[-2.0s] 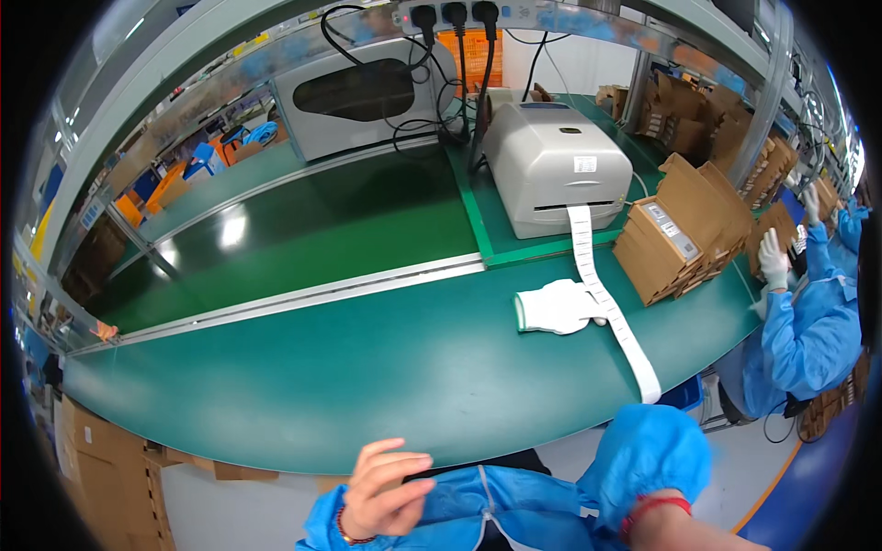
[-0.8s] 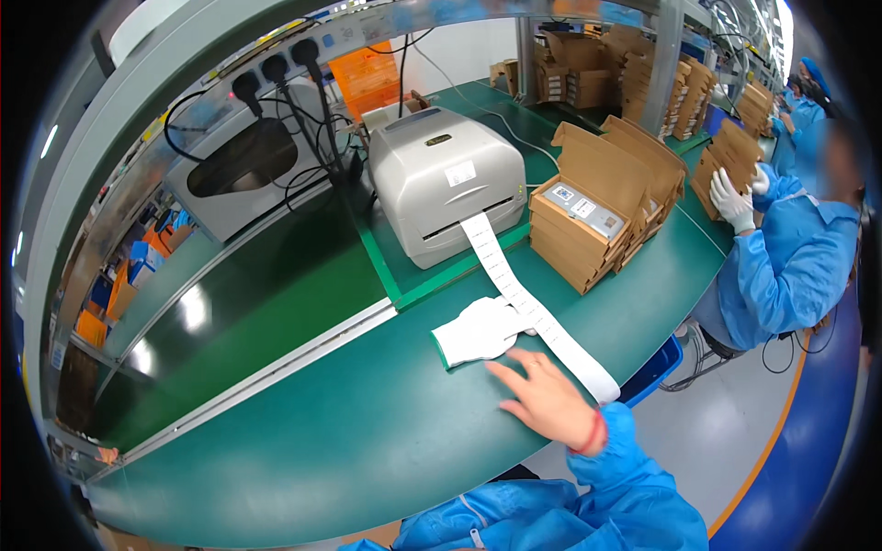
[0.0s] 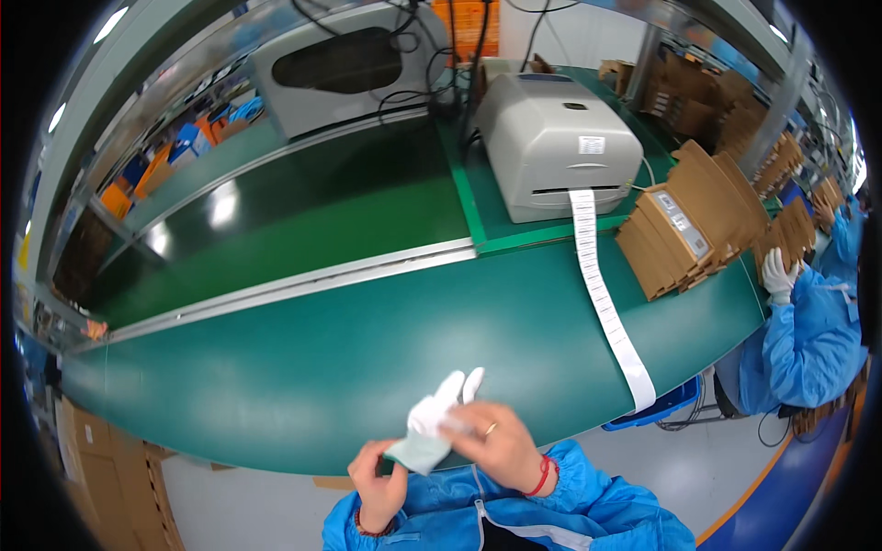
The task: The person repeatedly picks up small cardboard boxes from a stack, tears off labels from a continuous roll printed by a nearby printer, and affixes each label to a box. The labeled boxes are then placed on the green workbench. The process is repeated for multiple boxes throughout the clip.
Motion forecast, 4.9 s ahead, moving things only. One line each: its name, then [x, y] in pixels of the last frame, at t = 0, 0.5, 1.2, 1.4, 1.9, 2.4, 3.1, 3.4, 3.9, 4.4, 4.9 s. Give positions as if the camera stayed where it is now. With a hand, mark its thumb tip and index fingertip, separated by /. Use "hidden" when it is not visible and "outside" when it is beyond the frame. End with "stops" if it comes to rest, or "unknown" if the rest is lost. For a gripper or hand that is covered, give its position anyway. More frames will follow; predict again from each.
white work glove: [433, 420] [425, 417] [404, 419] [444, 432] [431, 428] hidden hidden hidden hidden hidden hidden
long white strip of printed labels: [601, 300] [601, 300] [601, 300] [601, 300] [601, 300] [601, 300] [606, 271] [606, 265] [584, 274] stops
torn piece of label backing: hidden hidden hidden hidden hidden hidden [619, 371] [628, 376] [677, 387] hidden hidden
left hand: [405, 459]/[396, 441] [413, 452]/[411, 443] [411, 477]/[419, 473] [418, 450]/[440, 442] [452, 439]/[469, 402] [408, 436]/[390, 393] [633, 328]/[637, 329] [646, 330]/[648, 329] [584, 354]/[594, 351] [381, 457]/[406, 439] [433, 456]/[456, 439]
right hand: [467, 440]/[447, 427] [443, 459]/[444, 421] [417, 478]/[398, 470] [429, 502]/[414, 495] [427, 508]/[416, 503] [464, 466]/[466, 464] [631, 347]/[623, 348] [647, 350]/[638, 351] [702, 369]/[715, 359] [716, 228]/[729, 231] [700, 255]/[707, 241]

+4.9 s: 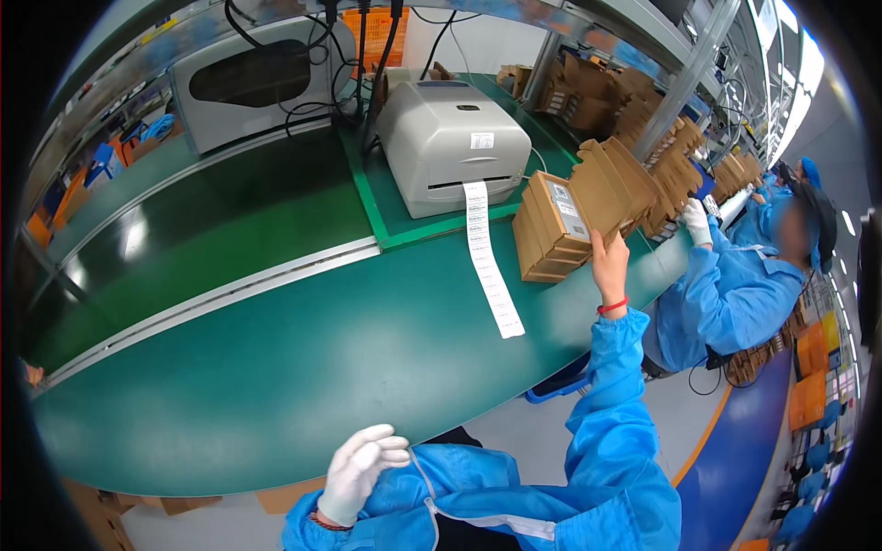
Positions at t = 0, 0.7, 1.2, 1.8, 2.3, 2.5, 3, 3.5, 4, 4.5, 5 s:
long white strip of printed labels: [484, 262] [484, 262] [491, 257] [497, 262] [519, 262] [521, 256] [435, 262] stops
stack of small open cardboard boxes: [565, 220] [387, 416] [334, 420] [335, 427] [361, 411] [366, 407] [366, 406] [396, 389] [396, 405] stops
small white barcode label: hidden hidden hidden hidden [546, 341] [582, 341] [394, 327] [350, 293] [316, 265] [356, 398] [352, 393]
left hand: [370, 448]/[389, 429] [417, 483]/[430, 498] [392, 497]/[388, 506] [374, 501]/[344, 474] [391, 481]/[364, 462] [396, 476]/[379, 490] [389, 462]/[390, 479] [422, 467]/[439, 492] [450, 480]/[418, 440] [442, 483]/[421, 453] [441, 481]/[416, 453]
right hand: [597, 234]/[603, 221] [442, 429]/[441, 377] [488, 252]/[492, 228] [537, 329]/[533, 308] [562, 341]/[562, 341] [569, 371]/[601, 350] [397, 425]/[401, 342] [434, 356]/[418, 305] [365, 344]/[342, 284] [367, 386]/[366, 378] [364, 380]/[365, 375]

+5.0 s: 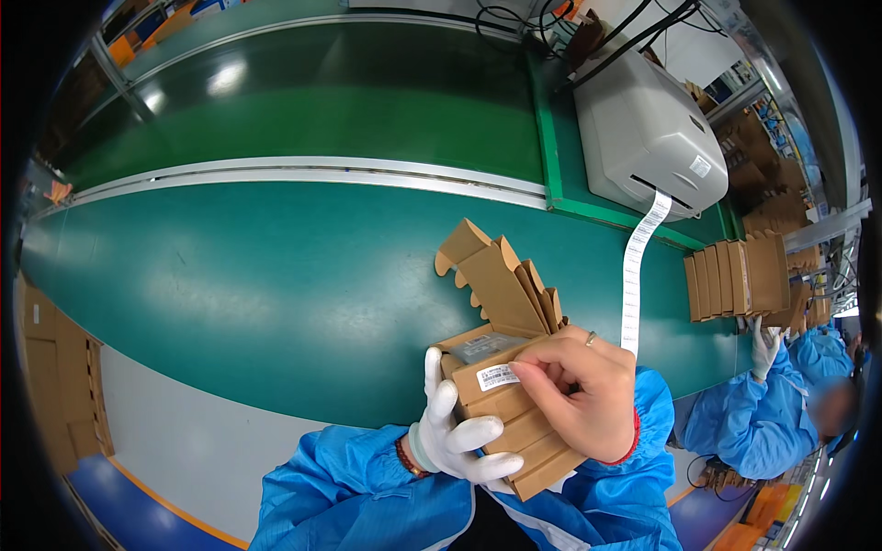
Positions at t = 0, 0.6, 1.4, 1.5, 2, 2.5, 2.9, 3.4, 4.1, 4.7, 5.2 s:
long white strip of printed labels: [633, 269] [633, 269] [616, 284] [622, 283] [628, 287] [657, 290] [643, 282] [643, 282] [643, 282] [635, 287] [654, 283]
small white barcode label: [499, 376] [499, 366] [470, 358] [471, 357] [473, 357] [471, 356] [486, 357] [497, 360] [491, 357] [472, 355] [468, 356]
small white barcode label: hidden hidden hidden hidden hidden [641, 373] [610, 414] [510, 403] [506, 388] [487, 387] [483, 387]
left hand: [517, 484]/[521, 456] [520, 451]/[520, 451] [502, 481]/[500, 451] [498, 485]/[499, 451] [505, 473]/[500, 444] [505, 478]/[500, 448] [503, 482]/[507, 450] [512, 486]/[519, 451] [518, 481]/[516, 444] [498, 479]/[498, 446] [497, 481]/[494, 448]
right hand: [519, 367]/[526, 363] [594, 351]/[617, 331] [628, 319]/[641, 274] [631, 304]/[648, 266] [618, 362]/[630, 323] [646, 377]/[653, 375] [625, 413]/[625, 419] [523, 400]/[533, 393] [598, 339]/[633, 306] [622, 346]/[631, 314] [643, 363]/[650, 358]

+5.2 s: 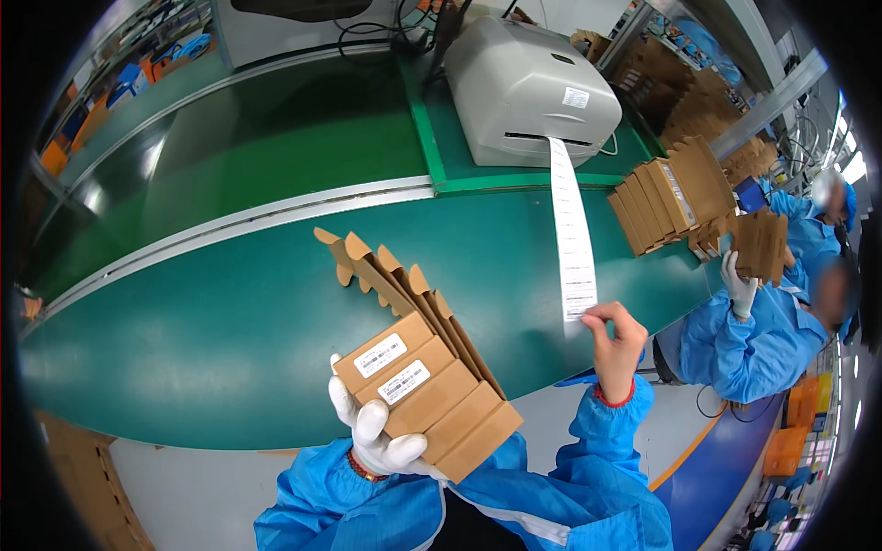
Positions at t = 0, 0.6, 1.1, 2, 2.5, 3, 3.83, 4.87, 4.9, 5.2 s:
long white strip of printed labels: [572, 231] [583, 220] [536, 249] [536, 249] [543, 251] [568, 246] [562, 244] [562, 244] [562, 244] [551, 248]
small white barcode label: [580, 315] [602, 298] [478, 403] [436, 406] [426, 402] [430, 403] [439, 402] [434, 401] [436, 400] [428, 403]
small white barcode label: hidden hidden hidden hidden hidden [564, 300] [461, 433] [462, 424] [464, 423] [456, 424]
right hand: [587, 317]/[593, 309] [612, 304]/[613, 302] [491, 387]/[491, 387] [488, 347]/[515, 310] [552, 271]/[552, 233] [573, 306]/[577, 299] [482, 424]/[488, 415] [568, 249]/[583, 229] [573, 252]/[588, 226] [563, 306]/[568, 263]

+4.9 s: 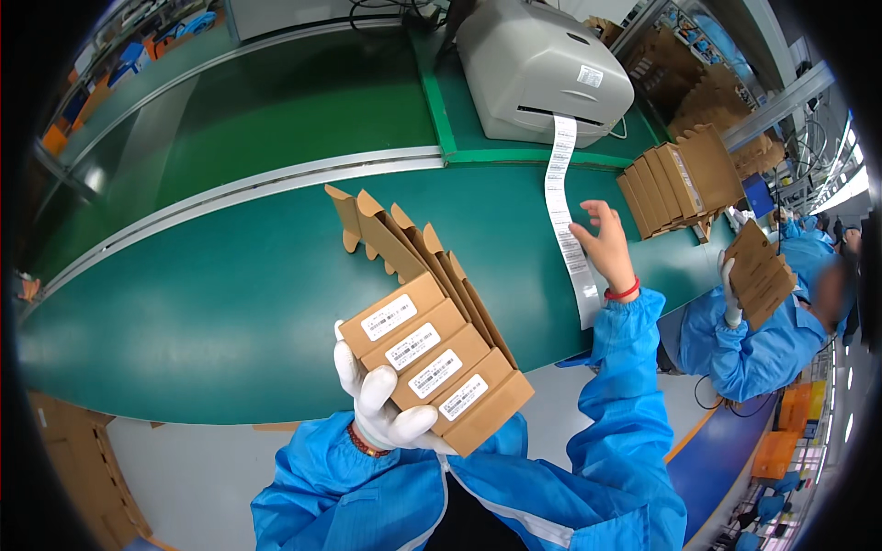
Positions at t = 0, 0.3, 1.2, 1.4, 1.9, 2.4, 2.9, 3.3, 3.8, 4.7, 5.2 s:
long white strip of printed labels: [564, 220] [549, 225] [564, 210] [577, 202] [609, 205] [551, 219] stops
stack of small open cardboard boxes: [434, 347] [427, 348] [430, 349] [431, 348] [423, 347] [419, 351] [424, 350] [416, 350] [400, 352] [404, 341] [409, 324]
small white barcode label: [389, 317] [377, 322] [379, 317] [379, 317] [385, 319] [386, 320] [386, 318] [403, 315] [410, 311] [406, 317] [406, 303]
small white barcode label: [412, 346] [402, 350] [403, 345] [404, 346] [409, 348] [410, 348] [410, 347] [425, 349] [433, 346] [427, 352] [425, 340]
small white barcode label: [434, 373] [426, 377] [425, 372] [426, 372] [433, 374] [433, 376] [433, 374] [447, 381] [454, 377] [451, 382] [449, 370]
small white barcode label: [463, 397] [455, 398] [453, 395] [455, 395] [461, 397] [461, 398] [461, 397] [467, 410] [473, 406] stops
small white barcode label: hidden hidden [576, 256] [589, 250] [648, 291] [483, 425] [487, 416] [515, 444] [511, 476] [501, 430] [517, 463]
left hand: [467, 447]/[437, 410] [462, 435]/[424, 407] [466, 432]/[427, 404] [461, 443]/[425, 409] [468, 440]/[433, 405] [470, 437]/[431, 410] [463, 439]/[432, 411] [453, 427]/[435, 415] [459, 417]/[442, 413] [442, 409]/[435, 404] [444, 389]/[425, 399]
right hand: [571, 228]/[586, 203] [560, 283]/[565, 240] [576, 254]/[574, 240] [591, 252]/[597, 242] [648, 293]/[646, 289] [496, 419]/[501, 408] [514, 386]/[525, 367] [534, 443]/[528, 410] [540, 475]/[537, 443] [507, 433]/[497, 383] [532, 490]/[528, 444]

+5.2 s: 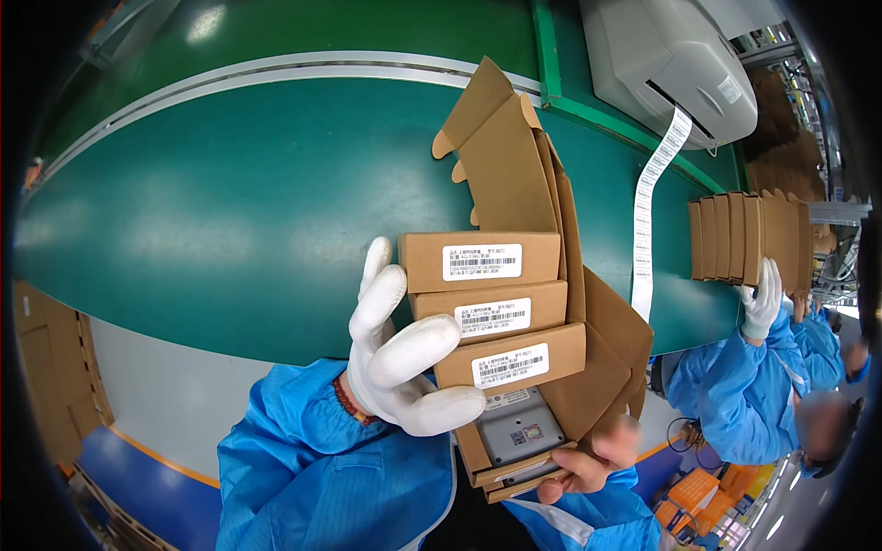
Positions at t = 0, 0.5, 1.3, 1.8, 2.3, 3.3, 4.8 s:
stack of small open cardboard boxes: [513, 317] [533, 350] outside outside outside stops
stack of small open cardboard boxes: [741, 238] [741, 238] [741, 238] [741, 238] [741, 238] [732, 226] [512, 355]
small white barcode label: [482, 262] [497, 288] hidden hidden hidden hidden hidden
small white barcode label: [492, 317] [506, 333] hidden hidden hidden hidden hidden
small white barcode label: [504, 399] [523, 409] hidden hidden hidden hidden hidden
small white barcode label: [531, 474] [549, 432] hidden hidden hidden hidden hidden
left hand: [488, 377]/[481, 403] [497, 417]/[505, 367] [269, 92]/[230, 59] [378, 47]/[366, 8] [373, 58]/[370, 35] [435, 237]/[447, 198] [440, 416]/[460, 443]
right hand: [535, 506]/[550, 459] [564, 373]/[618, 250] outside [487, 10]/[497, 6] [675, 225]/[718, 184] [745, 260]/[747, 248] [573, 403]/[586, 376]

